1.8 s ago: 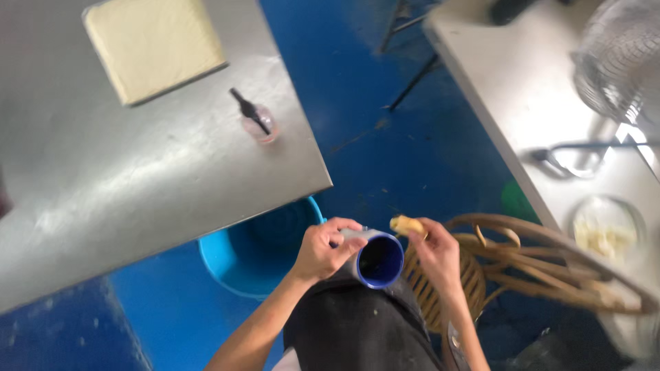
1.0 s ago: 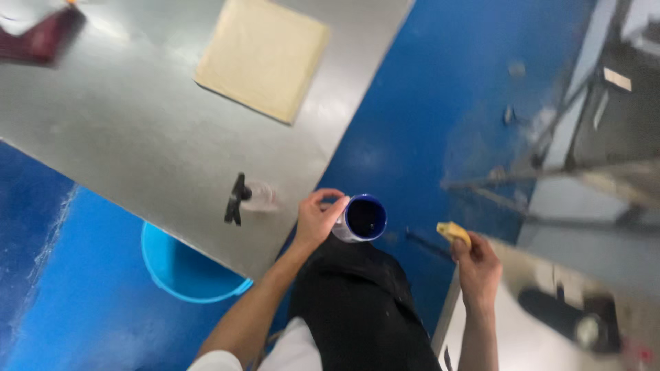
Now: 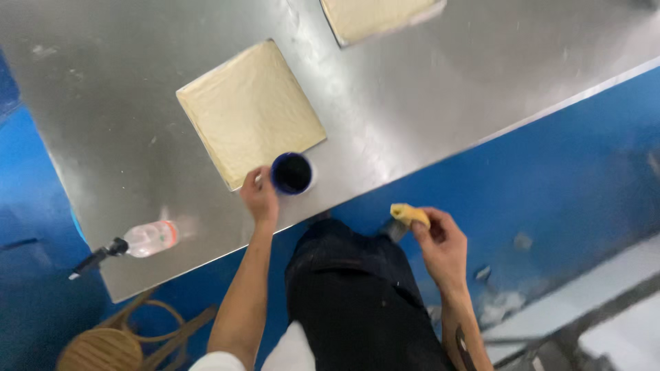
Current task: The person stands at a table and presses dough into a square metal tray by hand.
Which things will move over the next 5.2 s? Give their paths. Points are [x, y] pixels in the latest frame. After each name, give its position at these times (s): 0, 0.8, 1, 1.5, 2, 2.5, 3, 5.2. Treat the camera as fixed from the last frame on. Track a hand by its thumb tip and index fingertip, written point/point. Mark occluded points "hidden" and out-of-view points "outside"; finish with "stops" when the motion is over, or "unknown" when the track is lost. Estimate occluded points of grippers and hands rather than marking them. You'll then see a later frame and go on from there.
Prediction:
piece of yellow bread: [409, 214] [455, 166] [483, 149] [550, 103] [532, 54] hidden hidden [401, 108]
left hand: [265, 169]/[266, 170] [332, 161]/[325, 152] [477, 180]/[473, 164] [400, 122]/[388, 115] [390, 116]/[378, 108] [394, 132]/[381, 126] [393, 124]/[377, 120] [104, 46]/[73, 28]
right hand: [417, 223]/[420, 212] [473, 163]/[461, 148] [509, 155]/[493, 131] [522, 100]/[490, 113] [551, 39]/[542, 40] [563, 94]/[560, 116] [638, 40]/[641, 64] [386, 106]/[392, 110]

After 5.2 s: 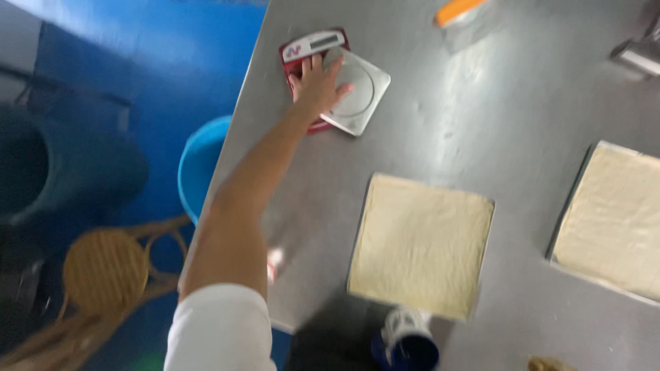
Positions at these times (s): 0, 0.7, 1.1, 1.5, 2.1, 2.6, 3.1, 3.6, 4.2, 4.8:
white and blue mug: [408, 340] [408, 340] [408, 340] [408, 340] [408, 340] [408, 340] [408, 340] [412, 351] [335, 321] [314, 312]
piece of yellow bread: [549, 364] outside [322, 252] [292, 237] [293, 230] [276, 207] stops
red kitchen scale with steel platform: [335, 82] [280, 184] [285, 188] [283, 190] [281, 194] [272, 200] stops
left hand: [351, 90]/[341, 57] [274, 201]/[254, 161] [265, 196]/[262, 161] [266, 185]/[265, 168] [258, 187]/[255, 168] [261, 192]/[261, 169] [149, 281]/[160, 241] outside outside outside/[326, 369]
right hand: [538, 352]/[537, 355] outside [321, 255]/[320, 243] [293, 239]/[290, 231] [284, 234]/[294, 226] [271, 231]/[290, 212] outside [370, 366]/[373, 352] [340, 359]/[341, 366] outside

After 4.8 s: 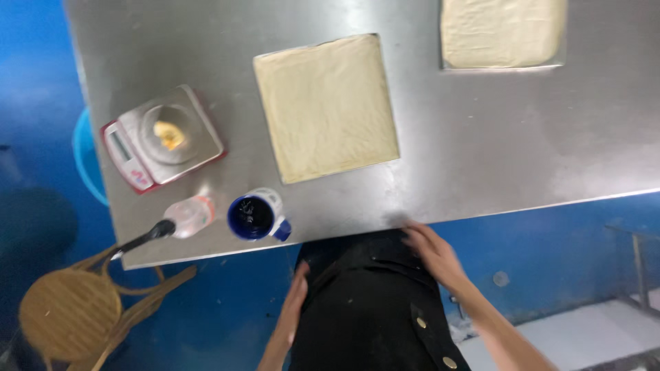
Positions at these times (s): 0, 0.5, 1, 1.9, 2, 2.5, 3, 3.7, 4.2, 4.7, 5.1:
square metal tray of dough: [503, 29] [503, 29] [503, 29] [494, 150] [500, 148] [515, 120] [518, 113] [521, 104] [540, 122] [537, 123] [522, 138]
left hand: [299, 278]/[303, 266] [336, 279]/[331, 273] [392, 284]/[382, 288] [441, 132]/[429, 117] [436, 133]/[424, 118] [454, 124]/[450, 111] [457, 125]/[452, 110] [461, 123]/[457, 110] [464, 123]/[465, 112] [462, 127]/[467, 114] [455, 150]/[449, 140]
right hand: [410, 239]/[405, 228] [488, 250]/[479, 246] [588, 207]/[577, 206] [488, 165]/[489, 138] [480, 157]/[485, 129] [458, 149]/[456, 123] [462, 111]/[459, 86] [470, 76]/[462, 57] [463, 141]/[470, 116] [493, 93]/[503, 71] [485, 119]/[501, 94]

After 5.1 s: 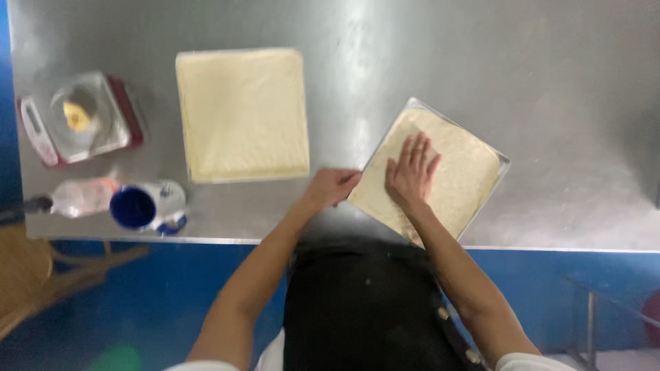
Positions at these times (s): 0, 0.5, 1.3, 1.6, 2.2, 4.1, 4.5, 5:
square metal tray of dough: [427, 175] [374, 193] [384, 218] [376, 214] [373, 211] [407, 187] [393, 193] [400, 196]
left hand: [357, 177]/[358, 165] [324, 184]/[324, 163] [328, 202]/[329, 181] [324, 202]/[323, 181] [323, 203]/[322, 181] [332, 198]/[327, 184] [329, 210]/[333, 200] [332, 207]/[336, 197]
right hand: [392, 151]/[413, 129] [386, 189]/[397, 164] [379, 186]/[382, 157] [374, 225]/[380, 195] [361, 186]/[367, 158] [344, 226]/[341, 197] [343, 213]/[344, 188] [349, 180]/[357, 154]

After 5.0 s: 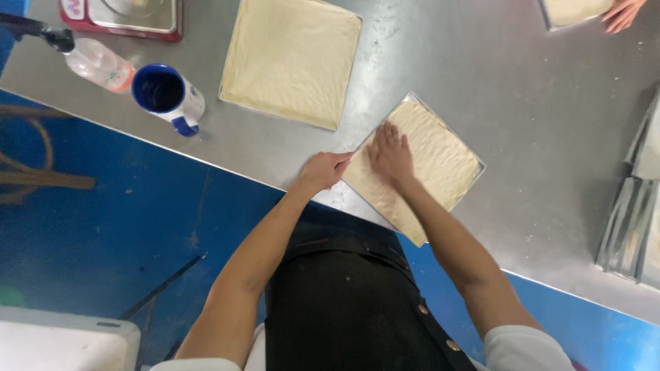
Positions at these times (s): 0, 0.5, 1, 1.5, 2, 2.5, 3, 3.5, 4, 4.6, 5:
square metal tray of dough: [414, 169] [397, 183] [395, 192] [402, 174] [422, 175] [420, 175] [422, 176] [395, 179] [404, 175] stops
left hand: [348, 160]/[353, 154] [351, 151]/[353, 139] [350, 154]/[354, 141] [355, 149]/[353, 130] [357, 148]/[365, 138] [355, 146]/[364, 136] [356, 149]/[364, 139] [360, 145]/[358, 135] [362, 142]/[363, 136] [357, 145]/[360, 138] [358, 146]/[362, 138]
right hand: [371, 141]/[383, 122] [355, 159]/[359, 136] [359, 147]/[364, 123] [370, 122]/[376, 102] [364, 159]/[374, 138] [384, 138]/[399, 119] [383, 175]/[401, 156] [344, 171]/[354, 151] [354, 157]/[365, 135] [369, 136]/[380, 112] [375, 125]/[385, 101]

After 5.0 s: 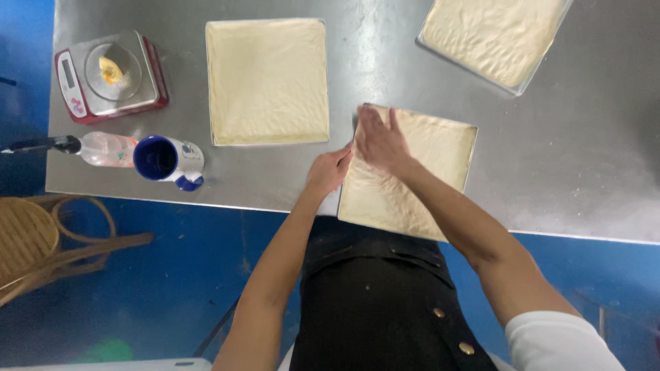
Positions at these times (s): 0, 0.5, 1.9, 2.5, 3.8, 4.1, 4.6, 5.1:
square metal tray of dough: [407, 172] [435, 152] [443, 152] [444, 150] [405, 158] [406, 157] [405, 150] [400, 157]
left hand: [351, 155]/[354, 146] [359, 167]/[351, 151] [365, 160]/[370, 150] [362, 156]/[367, 144] [404, 185]/[394, 153] [411, 174]/[403, 143] [435, 178]/[427, 146] [441, 204]/[440, 175]
right hand: [362, 130]/[366, 103] [375, 181]/[372, 154] [382, 147]/[393, 122] [411, 131]/[422, 108] [462, 168]/[467, 158] [465, 168]/[469, 159] [465, 164]/[470, 154] [460, 171]/[465, 163]

